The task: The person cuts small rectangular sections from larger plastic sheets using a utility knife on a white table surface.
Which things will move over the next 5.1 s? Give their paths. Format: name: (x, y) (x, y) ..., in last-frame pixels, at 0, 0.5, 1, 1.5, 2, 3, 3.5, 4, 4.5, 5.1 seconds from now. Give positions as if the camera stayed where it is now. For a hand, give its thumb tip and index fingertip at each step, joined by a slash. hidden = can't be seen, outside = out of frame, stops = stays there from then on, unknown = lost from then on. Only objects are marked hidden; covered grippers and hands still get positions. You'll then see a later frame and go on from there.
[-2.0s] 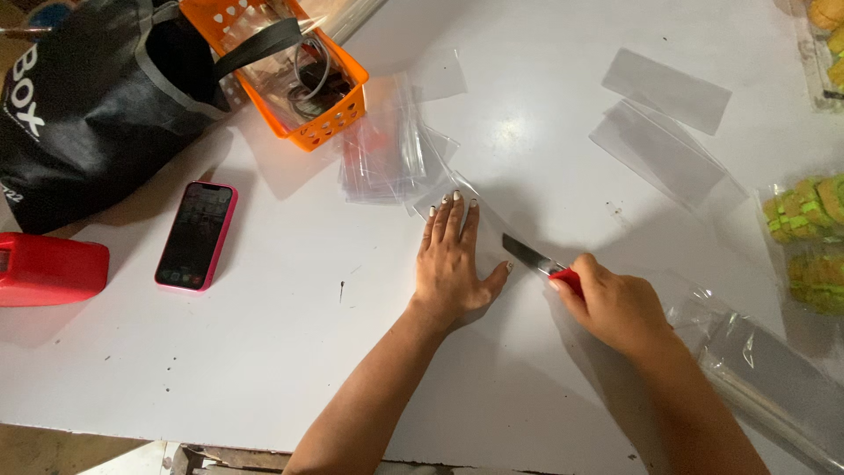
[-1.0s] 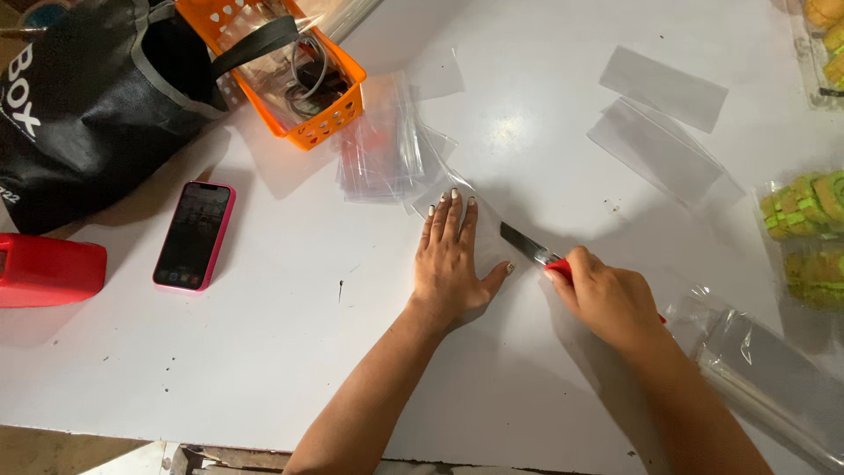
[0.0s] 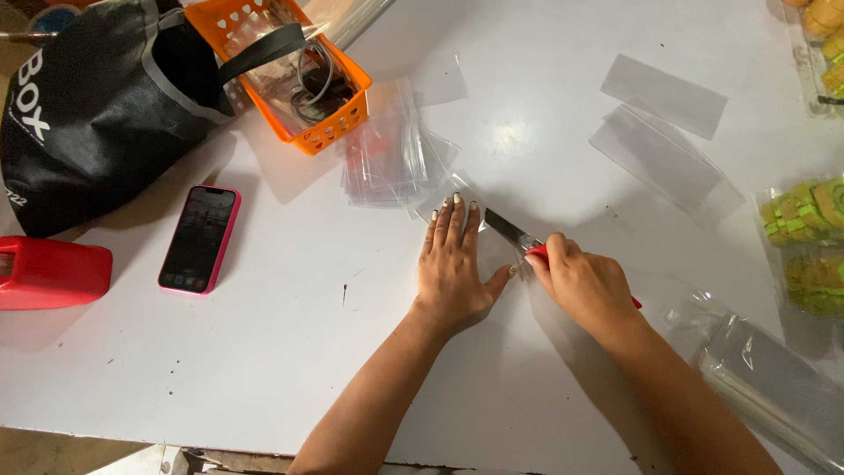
red utility knife: (545, 253) (545, 250) (529, 234) (511, 219) (522, 164) (527, 224) (585, 175) (443, 112) (442, 119) (629, 178)
clear plastic sheet: (472, 228) (472, 228) (472, 228) (472, 228) (472, 228) (493, 231) (523, 206) (417, 161) (408, 155) hidden
clear plastic sheet: (657, 158) (657, 158) (657, 158) (657, 158) (657, 158) (657, 158) (657, 158) (657, 158) (657, 158) (651, 180)
left hand: (514, 272)/(473, 209) (513, 272)/(472, 209) (512, 272)/(471, 208) (511, 273)/(472, 206) (512, 273)/(472, 206) (507, 287)/(482, 214) (480, 248)/(477, 213) (455, 269)/(465, 245) (445, 256)/(454, 233) (472, 248)/(476, 235)
right hand: (535, 259)/(556, 255) (534, 259)/(558, 254) (516, 237)/(540, 233) (500, 225)/(520, 219) (505, 167)/(531, 161) (511, 237)/(528, 249) (546, 182)/(551, 186) (433, 129)/(433, 136) (414, 124)/(439, 135) (620, 189)/(637, 182)

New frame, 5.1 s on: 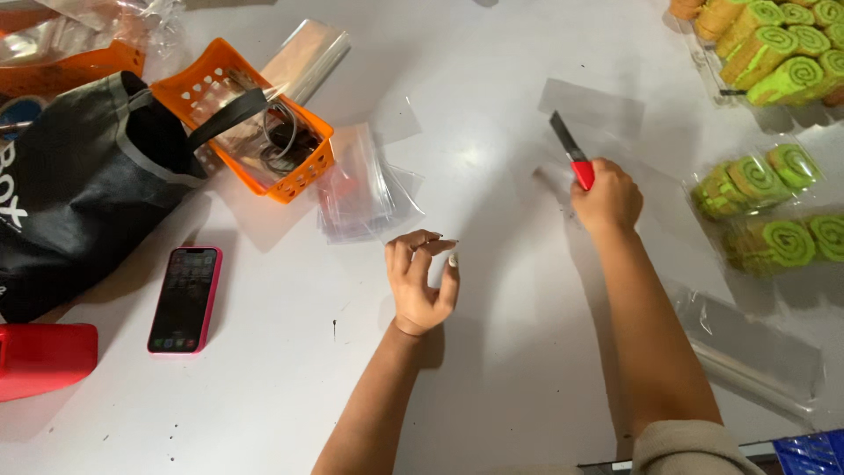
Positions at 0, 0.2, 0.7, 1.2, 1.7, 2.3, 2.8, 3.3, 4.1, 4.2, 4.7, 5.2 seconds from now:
red utility knife: (583, 173) (556, 210) (549, 251) (543, 244) (533, 252) (535, 280) (531, 279) (525, 275) (510, 273) (509, 272) (518, 269) (519, 273)
clear plastic sheet: (601, 172) (542, 202) (473, 229) (472, 231) (473, 242) (426, 227) (430, 223) (435, 223) (448, 215) stops
left hand: (451, 258)/(453, 246) (464, 243)/(467, 238) (483, 260)/(489, 256) (467, 246)/(478, 249) (492, 270)/(487, 260) (445, 228)/(439, 225) (453, 230)/(446, 226) (473, 246)/(465, 235) (480, 255)/(465, 213) (481, 259)/(464, 224) stops
right hand: (577, 184)/(590, 175) (543, 214)/(543, 195) (535, 258)/(534, 208) (507, 259)/(509, 254) (496, 264)/(503, 263) (521, 285)/(543, 289) (519, 288)/(541, 284) (514, 280)/(536, 274) (502, 282)/(525, 277) (502, 282)/(525, 278) (510, 276)/(535, 276) (512, 279)/(538, 279)

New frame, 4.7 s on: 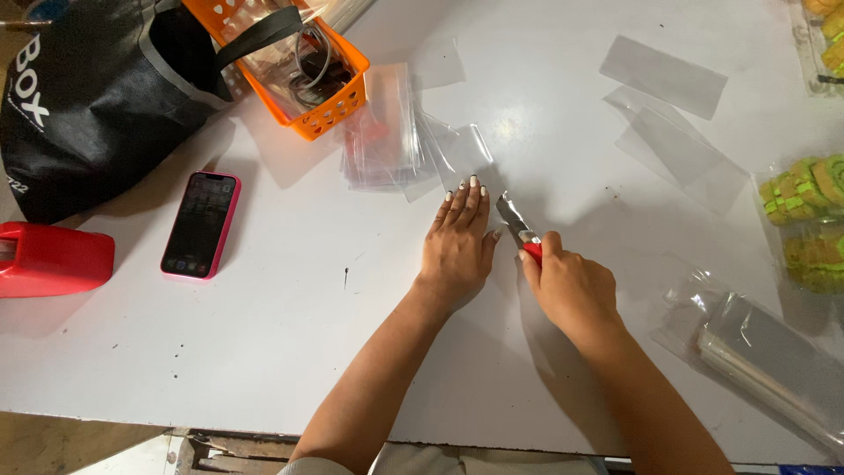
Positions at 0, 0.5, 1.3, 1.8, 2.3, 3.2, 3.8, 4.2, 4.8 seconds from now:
red utility knife: (535, 251) (536, 255) (531, 249) (544, 256) (539, 253) (527, 238) (523, 235) (527, 233) (520, 222)
clear plastic sheet: (472, 178) (471, 179) (458, 183) stops
left hand: (497, 234)/(483, 194) (496, 230)/(486, 197) (479, 224)/(465, 187) (482, 225)/(463, 185) (479, 221)/(472, 185) (497, 230)/(474, 185) (499, 231)/(473, 186) (498, 231)/(473, 185) (492, 232)/(473, 185)
right hand: (526, 257)/(553, 261) (527, 260)/(555, 265) (522, 261)/(548, 256) (535, 261)/(562, 262) (530, 260)/(556, 261) (518, 246)/(541, 246) (514, 240)/(537, 239) (520, 237)/(544, 240) (510, 225)/(535, 229)

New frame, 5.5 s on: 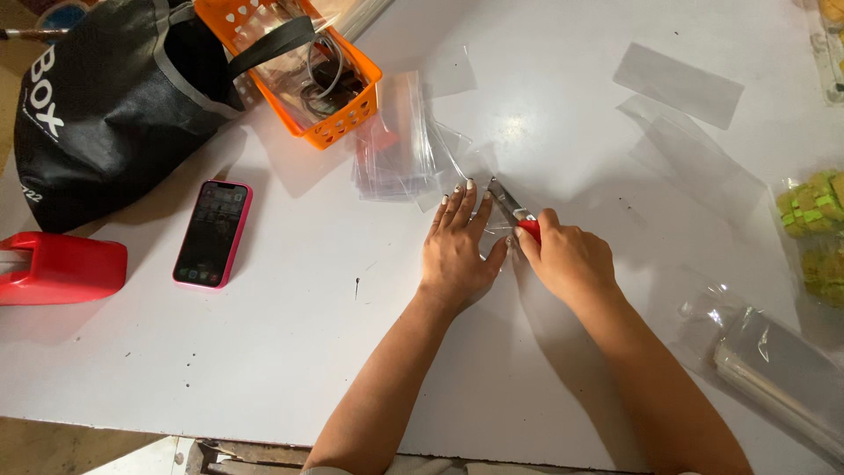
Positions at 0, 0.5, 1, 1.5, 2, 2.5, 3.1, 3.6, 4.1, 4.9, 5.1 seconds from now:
red utility knife: (531, 231) (539, 254) (520, 232) (529, 220) (565, 235) (569, 259) (609, 249) (611, 257) (598, 267) (572, 261) (579, 265)
clear plastic sheet: (471, 194) (470, 211) (468, 215) (469, 215) (467, 217) (475, 225) (468, 223) (470, 231) stops
left hand: (506, 241)/(489, 199) (481, 229)/(483, 202) (484, 230)/(481, 193) (482, 231)/(481, 194) (476, 242)/(495, 208) (496, 243)/(522, 226) (481, 250)/(515, 238) (506, 244)/(504, 247) (498, 239)/(510, 239) (506, 240)/(509, 232) (505, 236)/(510, 222)
right hand: (522, 233)/(548, 239) (531, 260)/(557, 263) (512, 237)/(534, 242) (518, 226)/(544, 227) (559, 242)/(584, 243) (559, 265)/(587, 268) (598, 254)/(629, 256) (599, 262)/(626, 274) (587, 272)/(612, 277) (560, 266)/(588, 269) (568, 268)/(593, 268)

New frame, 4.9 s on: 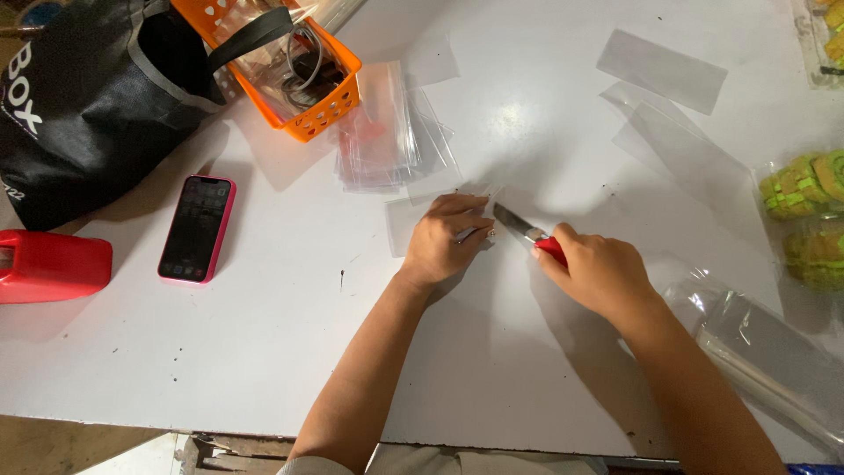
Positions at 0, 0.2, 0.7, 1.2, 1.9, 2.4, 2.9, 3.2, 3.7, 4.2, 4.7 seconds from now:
red utility knife: (553, 248) (559, 251) (560, 265) (544, 250) (577, 245) (568, 252) (592, 269) (590, 251) (601, 253) (589, 272) (549, 258)
clear plastic sheet: (448, 222) (445, 223) (447, 218) (452, 221) (452, 222) (461, 229) (460, 231) (461, 231) (462, 231) (472, 224) (443, 213)
left hand: (488, 229)/(490, 220) (486, 224)/(491, 210) (493, 229)/(494, 222) (495, 232)/(496, 228) (475, 222)/(477, 228) (482, 235)/(496, 222) (480, 238)/(491, 231) (476, 251)/(497, 232) (480, 252)/(501, 237) (513, 282)/(512, 268) (484, 250)/(479, 200)
right hand: (542, 253)/(569, 255) (549, 255)/(574, 255) (548, 269)/(576, 273) (533, 256)/(562, 257) (564, 249)/(595, 253) (556, 258)/(583, 258) (576, 276)/(608, 284) (574, 258)/(602, 265) (585, 260)/(615, 270) (574, 277)/(607, 277) (539, 267)/(561, 256)

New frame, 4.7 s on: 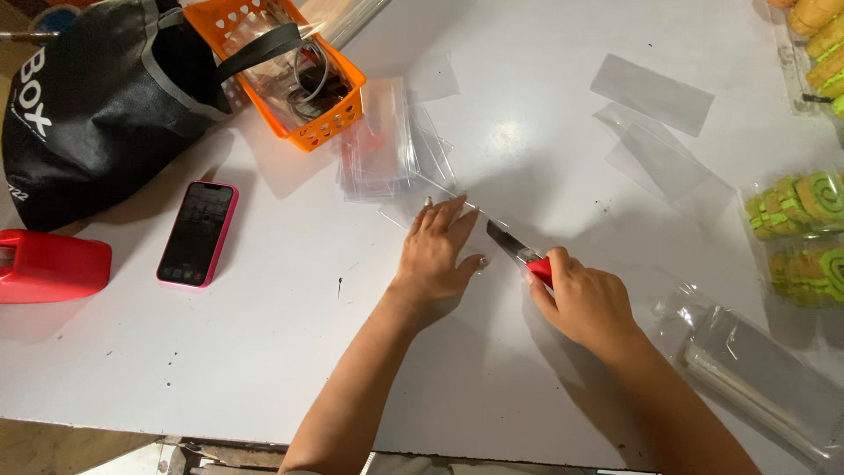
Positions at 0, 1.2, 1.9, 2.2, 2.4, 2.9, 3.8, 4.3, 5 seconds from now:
red utility knife: (543, 270) (534, 261) (544, 265) (532, 257) (538, 261) (532, 251) (498, 213) (485, 181) (471, 201)
clear plastic sheet: (442, 224) (451, 195) (451, 195) (452, 195) (453, 195) (452, 195) (448, 194) (444, 191) (381, 163)
left hand: (481, 261)/(477, 212) (481, 242)/(474, 210) (482, 243)/(475, 210) (482, 243)/(475, 208) (482, 244)/(476, 209) (481, 244)/(474, 209) (481, 243)/(474, 210) (479, 245)/(472, 208) (416, 216)/(426, 199)
right hand: (534, 280)/(556, 269) (529, 267)/(552, 259) (540, 269)/(560, 265) (526, 261)/(548, 258) (531, 266)/(555, 261) (527, 257)/(548, 251) (491, 218)/(514, 213) (472, 183)/(494, 178) (457, 216)/(475, 216)

